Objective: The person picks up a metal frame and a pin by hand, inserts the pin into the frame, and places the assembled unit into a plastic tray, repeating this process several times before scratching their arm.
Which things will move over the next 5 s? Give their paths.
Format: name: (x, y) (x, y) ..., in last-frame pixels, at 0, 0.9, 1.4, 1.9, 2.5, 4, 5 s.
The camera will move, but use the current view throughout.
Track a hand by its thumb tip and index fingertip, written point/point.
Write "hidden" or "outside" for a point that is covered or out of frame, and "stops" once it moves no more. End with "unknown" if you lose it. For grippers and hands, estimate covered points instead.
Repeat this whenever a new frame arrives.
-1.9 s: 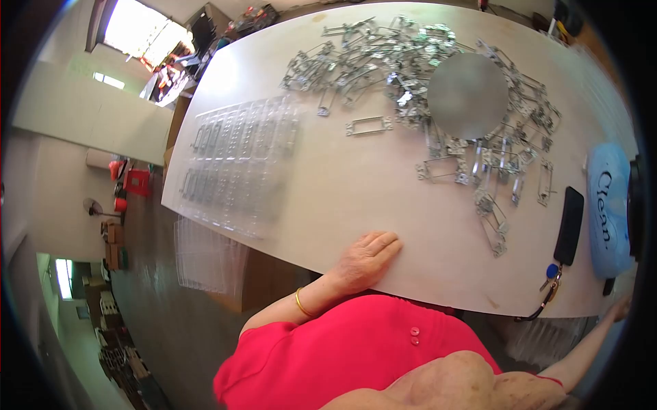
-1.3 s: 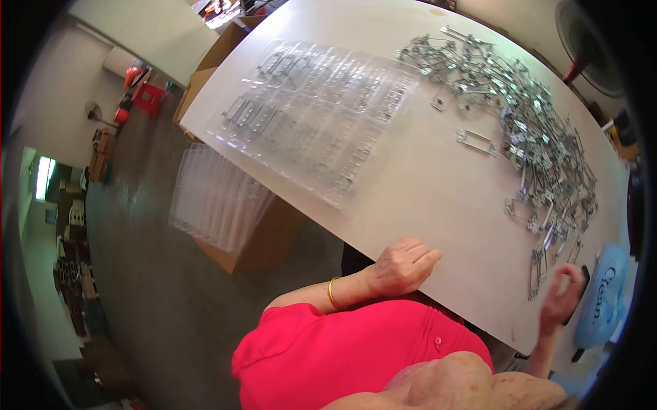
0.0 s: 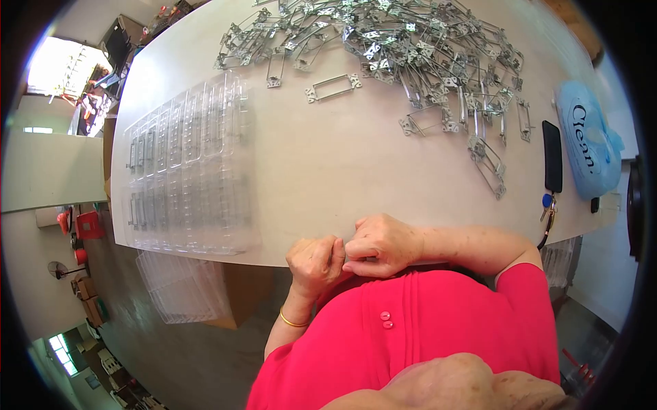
rectangular metal frame: (334, 88) (334, 88) (341, 99) (371, 137) (361, 145) (379, 166) (390, 171)
left hand: (340, 239)/(338, 243) (349, 138)/(343, 134) (340, 111)/(333, 104) (355, 143)/(363, 136) (355, 135)/(361, 142) (379, 161)/(382, 165) (390, 183)/(379, 182)
right hand: (353, 268)/(374, 258) (419, 140)/(427, 133) (430, 138)/(434, 141) (436, 144)/(435, 142) (426, 144)/(425, 139) (415, 167)/(416, 163) (409, 165)/(407, 157)

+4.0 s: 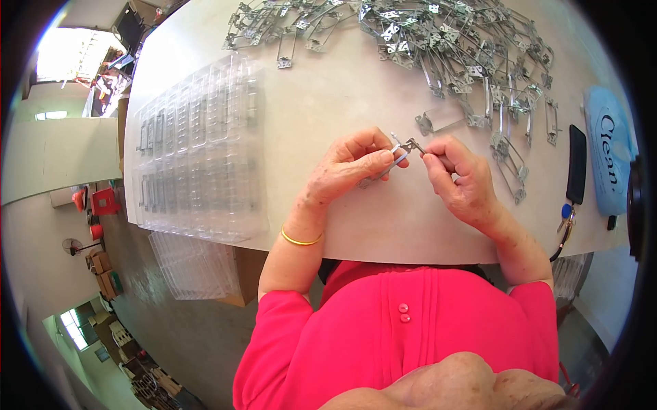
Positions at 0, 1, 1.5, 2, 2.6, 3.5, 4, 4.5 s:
rectangular metal frame: (391, 160) (403, 166) (408, 193) (388, 158) (398, 162) (392, 170) (401, 171) (391, 157)
thin metal pin: (419, 149) (411, 151) (427, 164) (421, 149) (418, 150) (441, 150) (418, 160) (427, 138)
left hand: (391, 154)/(395, 159) (401, 180)/(391, 176) (403, 207)/(393, 198) (383, 157)/(384, 163) (395, 175)/(382, 179) (395, 167)/(390, 176) (397, 173)/(391, 178) (392, 169)/(389, 149)
right hand: (430, 163)/(431, 159) (424, 162)/(422, 152) (428, 156)/(426, 163) (431, 153)/(425, 163) (429, 155)/(424, 162) (454, 137)/(453, 141) (423, 167)/(436, 164) (435, 150)/(437, 152)

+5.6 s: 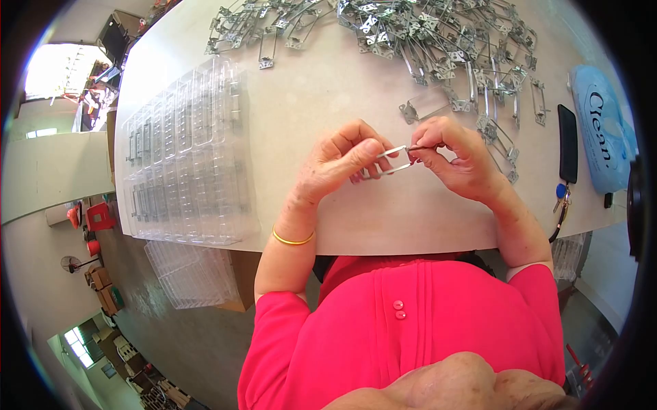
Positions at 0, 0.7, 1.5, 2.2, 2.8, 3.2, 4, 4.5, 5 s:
rectangular metal frame: (390, 161) (384, 141) (389, 143) (403, 163) (382, 134) (389, 144) (396, 164) (383, 146) (393, 149)
thin metal pin: (419, 148) (408, 132) (402, 134) (438, 129) (408, 127) (406, 129) (420, 165) (418, 133) (400, 138)
left hand: (372, 139)/(382, 143) (373, 131)/(380, 144) (385, 147)/(382, 145) (398, 170)/(394, 170) (376, 140)/(377, 144) (387, 153)/(385, 151) (390, 168)/(391, 169) (374, 134)/(379, 149) (389, 156)/(389, 154)
right hand: (419, 153)/(427, 147) (417, 146)/(410, 151) (412, 146)/(407, 137) (439, 107)/(436, 118) (421, 137)/(426, 131) (418, 132)/(400, 131) (416, 142)/(417, 154) (433, 136)/(436, 132) (409, 148)/(416, 155)

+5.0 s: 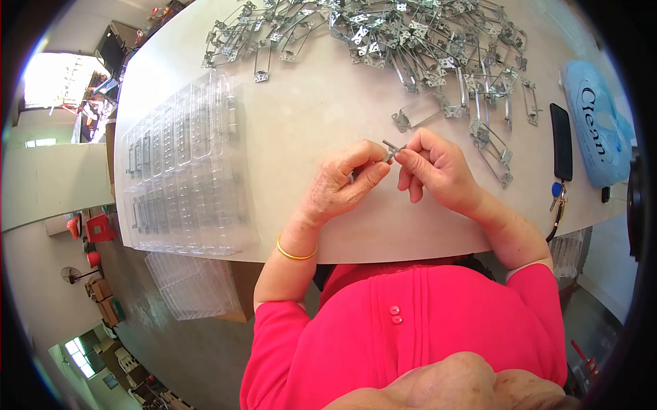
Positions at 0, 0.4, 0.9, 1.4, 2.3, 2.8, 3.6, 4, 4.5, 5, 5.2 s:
rectangular metal frame: (386, 158) (369, 148) (344, 133) (348, 141) (340, 195) (234, 232) (141, 157) (148, 151) (150, 146) (153, 145) (156, 147)
thin metal pin: (392, 147) (396, 147) (407, 124) (390, 149) stops
left hand: (382, 165)/(383, 163) (364, 147)/(373, 152) (354, 141)/(340, 130) (312, 125)/(316, 123) (335, 219)/(330, 219) (241, 257)/(236, 259) (142, 164)/(141, 168) (149, 157)/(147, 159) (155, 154)/(152, 155) (157, 154)/(154, 155) (143, 153)/(144, 151)
right hand: (402, 156)/(408, 162) (407, 155)/(409, 168) (416, 136)/(411, 140) (399, 157)/(401, 162) (398, 152)/(402, 157) stops

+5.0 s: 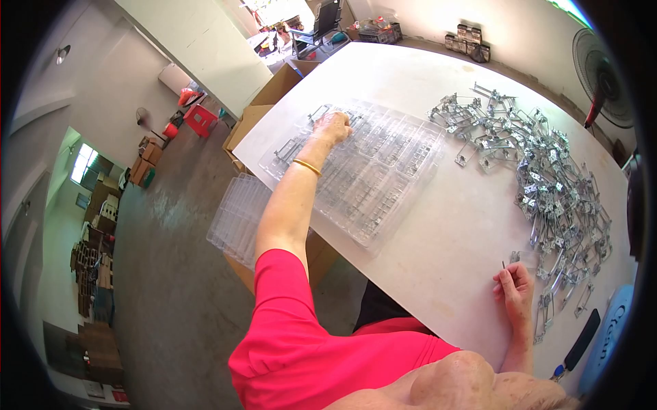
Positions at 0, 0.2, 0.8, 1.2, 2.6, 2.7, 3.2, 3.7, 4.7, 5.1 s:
thin metal pin: (503, 264) (504, 266) (492, 278) (479, 302) (547, 261) (546, 259) (554, 254) (561, 253) (532, 260) (526, 258)
rectangular metal frame: (525, 260) (525, 260) (525, 260) (527, 259) (512, 257) (514, 257) (486, 250) (492, 255) (501, 275) (496, 270)
left hand: (351, 131)/(347, 128) (346, 119)/(345, 119) (497, 185)/(498, 181) (522, 268)/(526, 246) (501, 260)/(517, 248) (503, 261)/(520, 248) (488, 245)/(493, 236) (499, 257)/(495, 259) (512, 255)/(512, 272) (507, 262)/(505, 273)
right hand: (505, 271)/(504, 276) (505, 271)/(504, 276) (496, 283)/(495, 280) (484, 308)/(483, 304) (544, 267)/(548, 265) (546, 266)/(549, 265) (553, 262)/(557, 261) (562, 262)/(565, 260) (531, 266)/(527, 268) (527, 265)/(522, 267)

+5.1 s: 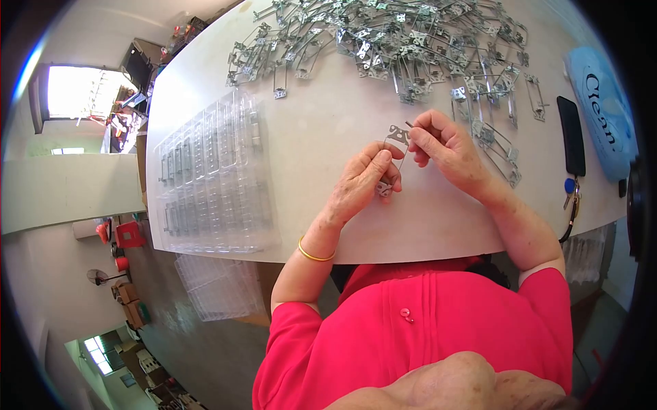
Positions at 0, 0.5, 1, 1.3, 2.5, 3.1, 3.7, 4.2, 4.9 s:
thin metal pin: (410, 125) (406, 129) (402, 141) (401, 140) (399, 141) (423, 157) (401, 141) (402, 142) (424, 164)
rectangular metal frame: (392, 160) (385, 157) (385, 151) (388, 154) (390, 150) (414, 177) (379, 150) (383, 152) (404, 182)
left hand: (388, 150)/(402, 157) (377, 147)/(395, 156) (389, 163)/(384, 152) (390, 162)/(387, 152) (386, 161)/(385, 153) (400, 180)/(405, 174) (387, 163)/(385, 155) (383, 159)/(382, 150) (402, 186)/(405, 177)
right hand: (417, 131)/(415, 136) (414, 136)/(411, 140) (413, 148)/(412, 147) (412, 149)/(412, 150) (409, 148)/(404, 140) (416, 137)/(417, 145) (409, 144)/(408, 152) (409, 144)/(408, 146) (415, 141)/(419, 154)

